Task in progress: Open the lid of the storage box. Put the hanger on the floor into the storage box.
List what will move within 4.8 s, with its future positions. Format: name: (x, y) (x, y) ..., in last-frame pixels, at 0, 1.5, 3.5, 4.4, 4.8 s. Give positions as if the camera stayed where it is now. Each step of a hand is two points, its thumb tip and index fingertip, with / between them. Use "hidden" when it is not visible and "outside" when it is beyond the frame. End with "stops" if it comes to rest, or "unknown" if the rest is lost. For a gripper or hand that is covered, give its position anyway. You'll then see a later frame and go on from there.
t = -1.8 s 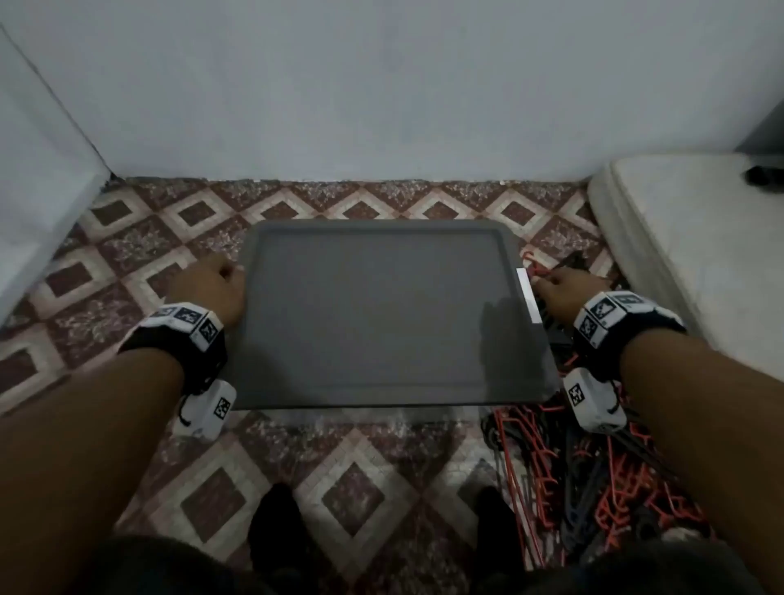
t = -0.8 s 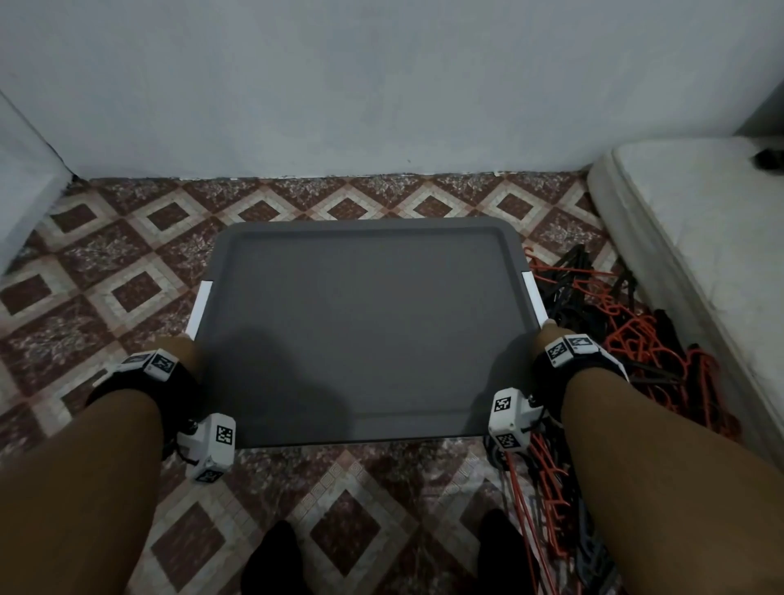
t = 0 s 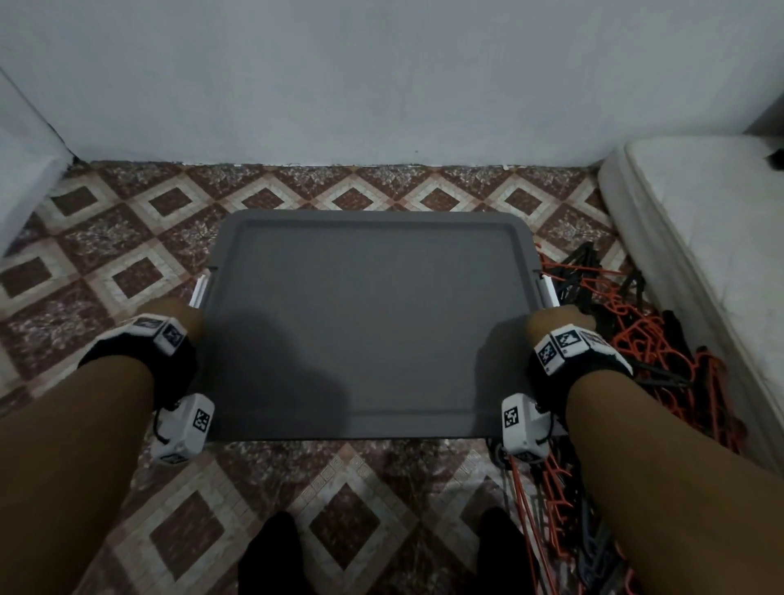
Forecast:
grey storage box lid: (371, 323) (384, 151) (412, 206) stops
bunch of orange and black hangers: hidden (647, 392) (647, 392) (647, 392) (733, 493)
left hand: (195, 348)/(188, 345) (110, 65)/(118, 100) (426, 226)/(409, 217) (641, 468)/(630, 417) (627, 483)/(612, 474)
right hand: (543, 324)/(553, 323) (643, 105)/(625, 132) outside (688, 514)/(680, 508) outside

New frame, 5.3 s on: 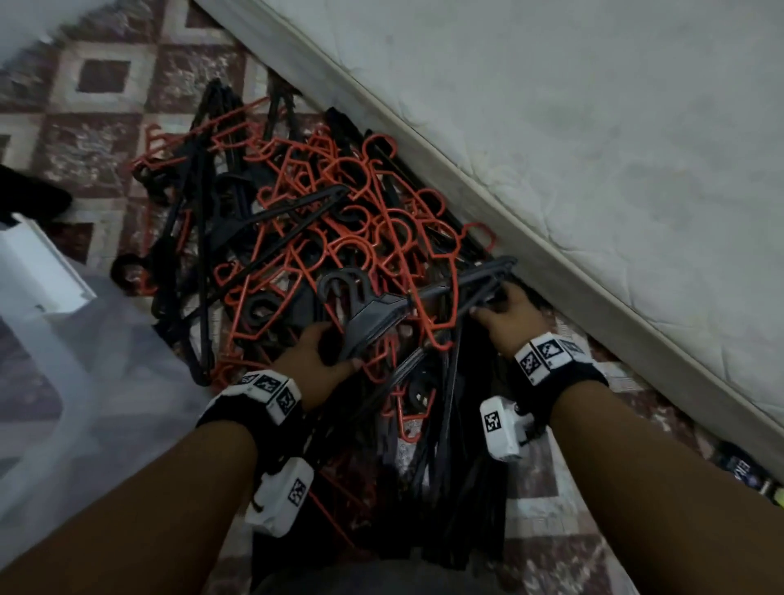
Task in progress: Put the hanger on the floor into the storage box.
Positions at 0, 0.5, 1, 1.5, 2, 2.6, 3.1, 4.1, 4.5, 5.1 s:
bunch of orange and black hangers: (386, 288) (358, 272) (356, 278) (352, 257) (347, 253) (350, 211) (352, 88) hidden hidden hidden
left hand: (360, 359)/(325, 322) (363, 324)/(344, 339) (360, 320)/(353, 325) (361, 284)/(363, 285) (378, 286)/(369, 277) (366, 299)/(363, 251) (345, 242)/(353, 175) unknown
right hand: (469, 311)/(493, 289) (396, 315)/(416, 284) (379, 298)/(403, 292) (374, 268)/(412, 236) (350, 262)/(371, 237) (349, 254)/(343, 215) (340, 150)/(328, 61) unknown

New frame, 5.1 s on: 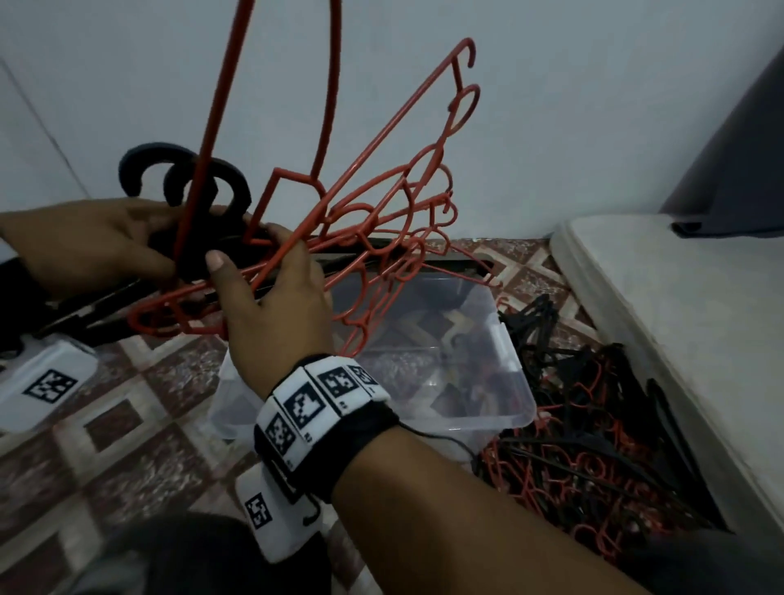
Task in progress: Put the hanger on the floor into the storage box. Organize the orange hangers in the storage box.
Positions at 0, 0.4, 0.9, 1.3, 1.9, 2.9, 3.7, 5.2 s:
bunch of orange and black hangers: (306, 227) (325, 294) (376, 386) (376, 386) (376, 386) hidden hidden hidden
stack of orange hangers: hidden hidden hidden hidden hidden (416, 317) (394, 342) (434, 328)
left hand: (165, 286)/(179, 228) (239, 308)/(289, 290) (352, 264)/(352, 251) (338, 339)/(322, 335) (353, 359)/(342, 349) (365, 263)/(378, 270) (280, 325)/(261, 335) (394, 303)/(383, 308)
right hand: (215, 252)/(265, 229) (278, 277)/(292, 322) (450, 230)/(478, 248) (400, 286)/(426, 305) (416, 302)/(431, 325) (429, 327)/(441, 307) (417, 298)/(433, 313) (448, 281)/(453, 293)

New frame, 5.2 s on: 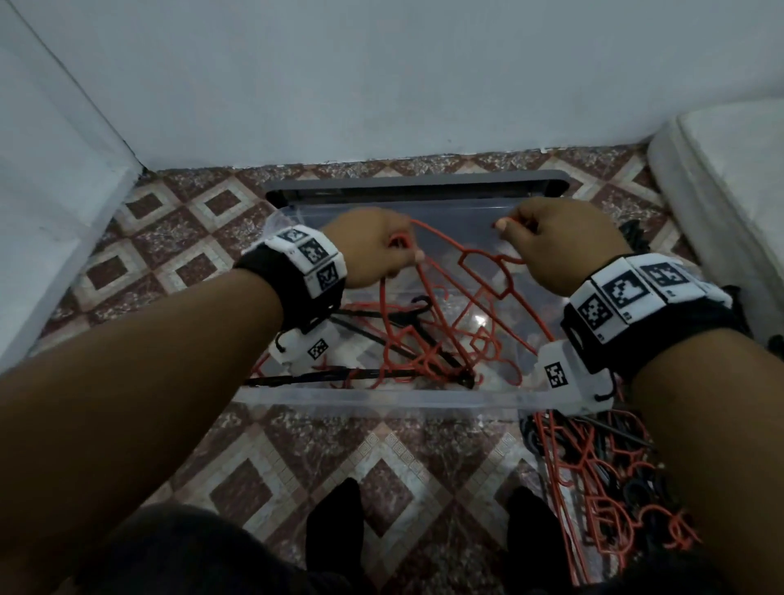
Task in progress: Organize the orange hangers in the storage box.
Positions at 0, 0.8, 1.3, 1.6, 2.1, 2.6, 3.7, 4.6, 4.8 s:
stack of orange hangers: (478, 282) (443, 260) (412, 274) (423, 284) (454, 280) (451, 291) (486, 258) (436, 272) (442, 268)
orange plastic hanger: (410, 313) (406, 276) hidden hidden hidden hidden hidden hidden hidden
orange plastic hanger: (275, 357) (275, 357) (275, 357) (275, 357) (275, 357) (325, 328) (363, 288) hidden hidden
left hand: (424, 249)/(409, 256) (290, 212)/(303, 219) (292, 209)/(307, 225) (299, 203)/(317, 230) (311, 341)/(289, 332) (308, 366)/(294, 354) (366, 224)/(349, 233) (390, 270)/(379, 201) (401, 269)/(391, 259)
right hand: (502, 216)/(509, 233) (488, 214)/(483, 226) (453, 240)/(452, 263) (448, 265)/(454, 264) (466, 234)/(481, 244) (466, 237)/(481, 247) (515, 200)/(524, 209) (449, 230)/(456, 228) (446, 229)/(457, 228)

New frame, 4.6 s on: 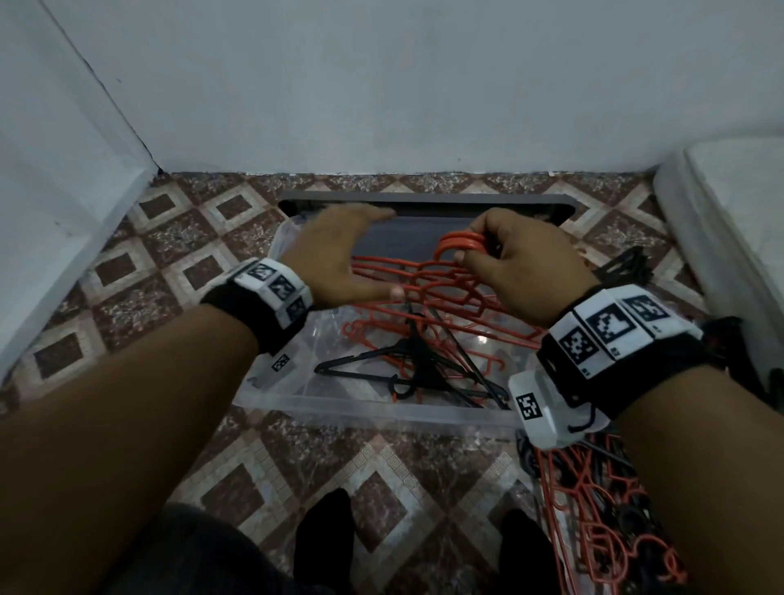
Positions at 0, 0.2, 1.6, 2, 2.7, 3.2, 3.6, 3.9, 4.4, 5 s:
stack of orange hangers: (443, 288) (449, 285) (514, 277) (499, 284) (508, 284) (506, 287) (511, 291) (516, 268) (532, 275) (550, 274)
orange plastic hanger: hidden hidden (447, 277) (447, 277) (447, 277) (447, 277) (441, 290) (439, 251) (453, 271) (471, 253)
black plastic hanger: (439, 343) (439, 343) (444, 334) (418, 336) (427, 336) (419, 347) (411, 350) (419, 362) stops
black plastic hanger: (413, 364) (413, 364) (413, 364) (413, 364) (413, 364) (413, 364) (413, 364) (428, 358) (443, 368) (464, 371)
left hand: (398, 284)/(391, 216) (408, 283)/(399, 274) (421, 321)/(440, 305) (388, 342)/(378, 337) (395, 327)/(397, 326) (405, 327)/(400, 312) (401, 329)/(398, 316) (409, 306)/(410, 306) (371, 309)/(367, 308) (398, 311)/(387, 315)
right hand: (458, 249)/(465, 247) (455, 248)/(466, 247) (517, 222)/(514, 213) (513, 222)/(510, 215) (515, 224)/(511, 215) (511, 231)/(508, 223) (514, 239)/(510, 231) (534, 208)/(527, 202) (563, 212)/(550, 208) (574, 215)/(560, 211)

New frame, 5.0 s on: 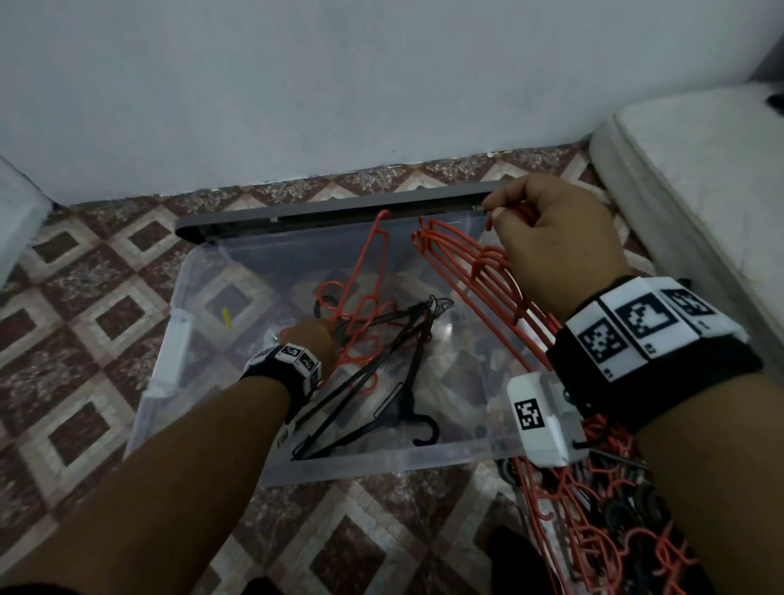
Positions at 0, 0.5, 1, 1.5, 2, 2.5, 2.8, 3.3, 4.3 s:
stack of orange hangers: (490, 282) (479, 277) (487, 271) (492, 259) (445, 285) (431, 311) (408, 332) (422, 314) (412, 364)
orange plastic hanger: (359, 301) (306, 288) (334, 266) (290, 250) (215, 248) (285, 325) (277, 387) (157, 450) hidden
left hand: (339, 335)/(328, 340) (312, 327)/(301, 326) (319, 310)/(315, 319) (295, 307)/(293, 322) (323, 323)/(327, 329) (359, 302)/(340, 300) (379, 277)/(382, 257) (334, 278)/(323, 285) (375, 293)/(391, 278)
right hand: (507, 208)/(490, 206) (512, 191)/(502, 206) (518, 191)/(509, 203) (536, 176)/(510, 184) (455, 203)/(449, 209) (402, 254)/(407, 262) (379, 271)/(377, 273) (415, 252)/(401, 247) (377, 299)/(361, 265)

